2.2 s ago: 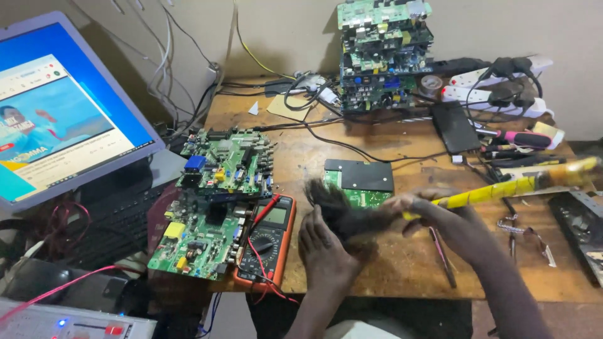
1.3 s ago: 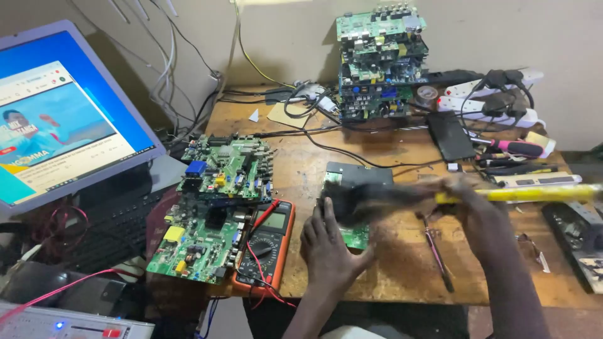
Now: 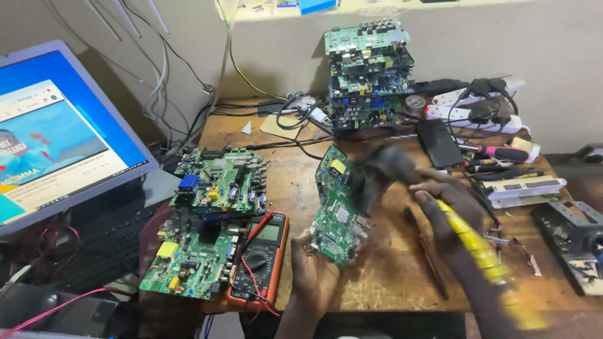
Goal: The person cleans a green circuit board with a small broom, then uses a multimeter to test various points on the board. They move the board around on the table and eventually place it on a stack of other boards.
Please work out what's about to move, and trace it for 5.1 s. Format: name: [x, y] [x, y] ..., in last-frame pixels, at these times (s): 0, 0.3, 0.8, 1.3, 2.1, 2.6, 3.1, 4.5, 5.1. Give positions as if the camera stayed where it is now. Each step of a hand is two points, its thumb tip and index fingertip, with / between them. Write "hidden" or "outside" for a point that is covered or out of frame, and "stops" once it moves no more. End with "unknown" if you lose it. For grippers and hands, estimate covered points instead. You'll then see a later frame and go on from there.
small broom with yellow handle: [443, 209] [422, 260] [434, 256] [433, 254] [449, 227] [449, 244] [453, 232] [452, 218] [452, 218]
green circuit board: [341, 204] [342, 199] [345, 200] [349, 199] [347, 206] [339, 195] [339, 192] [333, 218] [332, 213]
pink and black toothbrush: [426, 252] [426, 252] [426, 252] [426, 252] [426, 252] [426, 252] [426, 252] [389, 227] [385, 239]
left hand: [305, 229]/[332, 215] [298, 236]/[323, 219] [304, 235]/[321, 220] [310, 230]/[345, 220] [307, 229]/[341, 213] [304, 226]/[328, 212] [315, 232]/[324, 237] [344, 258]/[318, 236] [368, 250]/[335, 217]
right hand: [423, 197]/[414, 193] [407, 251]/[391, 273] [419, 246]/[404, 263] [429, 241]/[409, 257] [432, 219]/[418, 229] [419, 234]/[407, 251] [433, 219]/[431, 234] [398, 241]/[401, 238] [396, 254]/[400, 257]

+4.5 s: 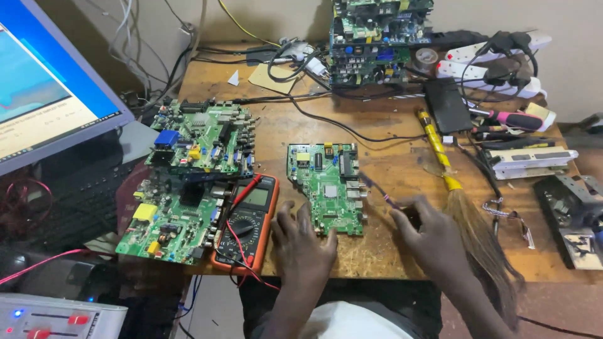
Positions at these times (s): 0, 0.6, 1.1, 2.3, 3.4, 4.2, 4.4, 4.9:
pink and black toothbrush: [392, 204] [388, 215] [396, 229] [371, 192] [377, 165] [360, 185] [348, 187] [327, 196]
left hand: [337, 231]/[311, 206] [364, 223]/[331, 187] [360, 223]/[330, 186] [371, 220]/[341, 181] [367, 229]/[343, 191] [364, 230]/[337, 189] [359, 229]/[316, 194] [337, 232]/[311, 206]
right hand: [396, 216]/[400, 212] [393, 228]/[396, 232] [398, 243]/[401, 247] [372, 202]/[368, 199] [376, 180]/[375, 173] [365, 195]/[366, 190] [351, 193]/[349, 191] [333, 207]/[330, 201]

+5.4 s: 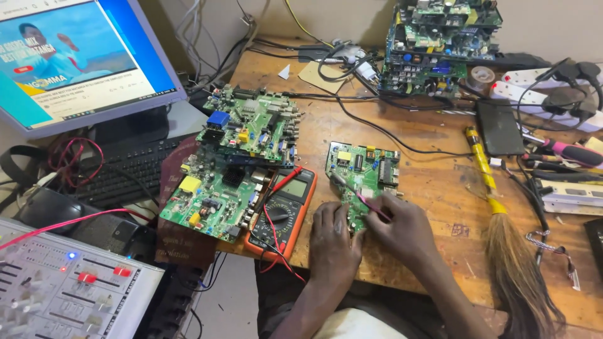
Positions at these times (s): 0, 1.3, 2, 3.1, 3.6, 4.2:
pink and black toothbrush: [366, 202] [392, 253] [391, 252] [481, 237] stops
red multimeter probe: [286, 180] [286, 180] [286, 180] [286, 180] [286, 180] [284, 193]
black multimeter probe: [262, 245] [262, 245] [262, 245] hidden hidden [265, 197]
left hand: [363, 233]/[346, 206] [364, 242]/[341, 205] [366, 244]/[343, 206] [365, 246]/[345, 207] [313, 225]/[307, 201] [270, 205]/[269, 190]
right hand: [371, 214]/[367, 209] [400, 268]/[395, 262] [397, 272]/[394, 269] [562, 232]/[558, 210] [406, 202]/[398, 187] [298, 189]/[291, 187]

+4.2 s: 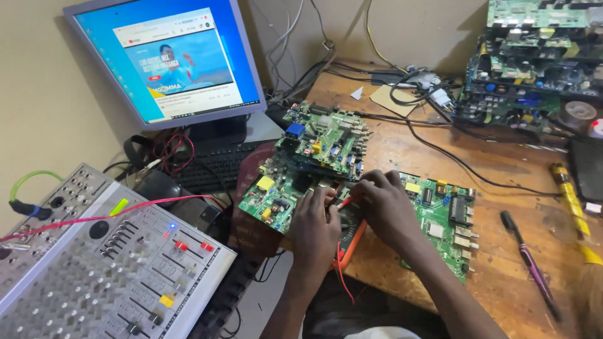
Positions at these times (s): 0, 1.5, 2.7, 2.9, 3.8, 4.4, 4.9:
red multimeter probe: [346, 202] [509, 231] [462, 238] [463, 234] [454, 229] stops
black multimeter probe: [329, 202] [412, 238] [407, 234] [419, 262] [421, 269] stops
left hand: [334, 210]/[335, 196] [392, 243]/[412, 206] [422, 240]/[426, 238] [419, 259]/[434, 251] [414, 271]/[438, 257] stops
right hand: [361, 199]/[355, 197] [524, 230]/[504, 210] [453, 236]/[451, 224] [454, 234]/[450, 224] [449, 229]/[445, 226] stops

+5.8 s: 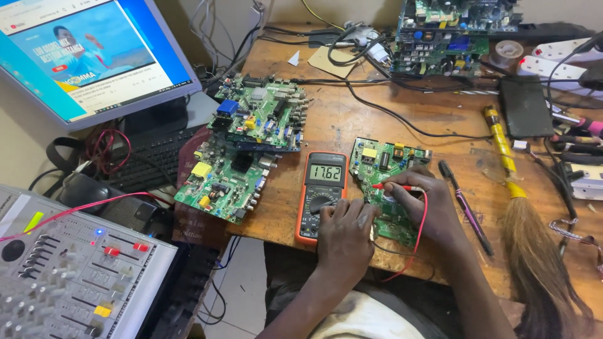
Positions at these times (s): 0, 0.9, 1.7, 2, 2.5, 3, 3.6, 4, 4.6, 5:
red multimeter probe: [394, 186] [424, 141] [420, 140] [422, 138] [417, 135] [414, 136] [438, 128] [468, 162] [444, 233] [455, 234]
black multimeter probe: [371, 229] [370, 142] [375, 148] [375, 148] [379, 147] [379, 150] [374, 147] [379, 200] [361, 243] [356, 253]
left hand: [361, 230]/[378, 216] [384, 132]/[381, 142] [385, 139]/[380, 147] [384, 138]/[380, 147] [391, 137]/[387, 148] [389, 141]/[385, 150] [386, 138]/[385, 145] [394, 189]/[397, 188] [365, 240]/[371, 234] [362, 250]/[366, 252]
right hand: [388, 188]/[385, 187] [415, 140]/[413, 140] [411, 138]/[412, 140] [411, 137]/[413, 138] [408, 134]/[405, 135] [404, 134]/[400, 140] [428, 125]/[423, 126] [444, 151]/[452, 153] [430, 223]/[425, 213] [439, 226]/[445, 222]

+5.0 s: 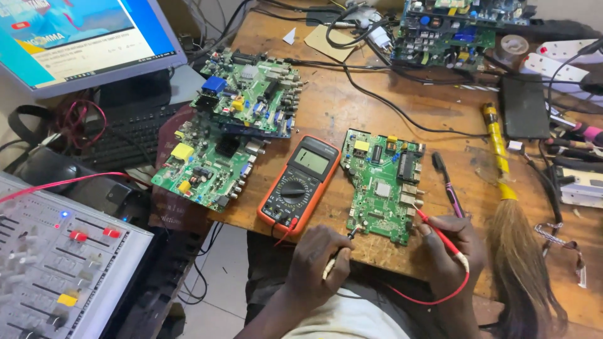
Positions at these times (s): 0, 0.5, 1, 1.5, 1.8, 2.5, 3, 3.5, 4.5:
red multimeter probe: [441, 236] [443, 261] [432, 258] [402, 254] [405, 249] [405, 245] [424, 173] [405, 136] [387, 135]
black multimeter probe: [339, 252] [362, 259] [339, 243] [338, 253] [338, 253] [337, 244] [332, 198] [345, 149] [347, 133]
left hand: [346, 250]/[350, 251] [370, 258]/[372, 260] [340, 244]/[348, 243] [340, 250]/[347, 253] [341, 248]/[347, 252] [340, 241]/[349, 241] [338, 194]/[342, 185] [360, 151]/[359, 142] [359, 129]/[358, 132]
right hand: [425, 227]/[431, 223] [427, 246]/[428, 240] [414, 244]/[413, 236] [386, 245]/[383, 236] [389, 242]/[390, 231] [391, 238]/[393, 228] [406, 167]/[413, 153] [395, 135]/[397, 119] [377, 137]/[374, 129]

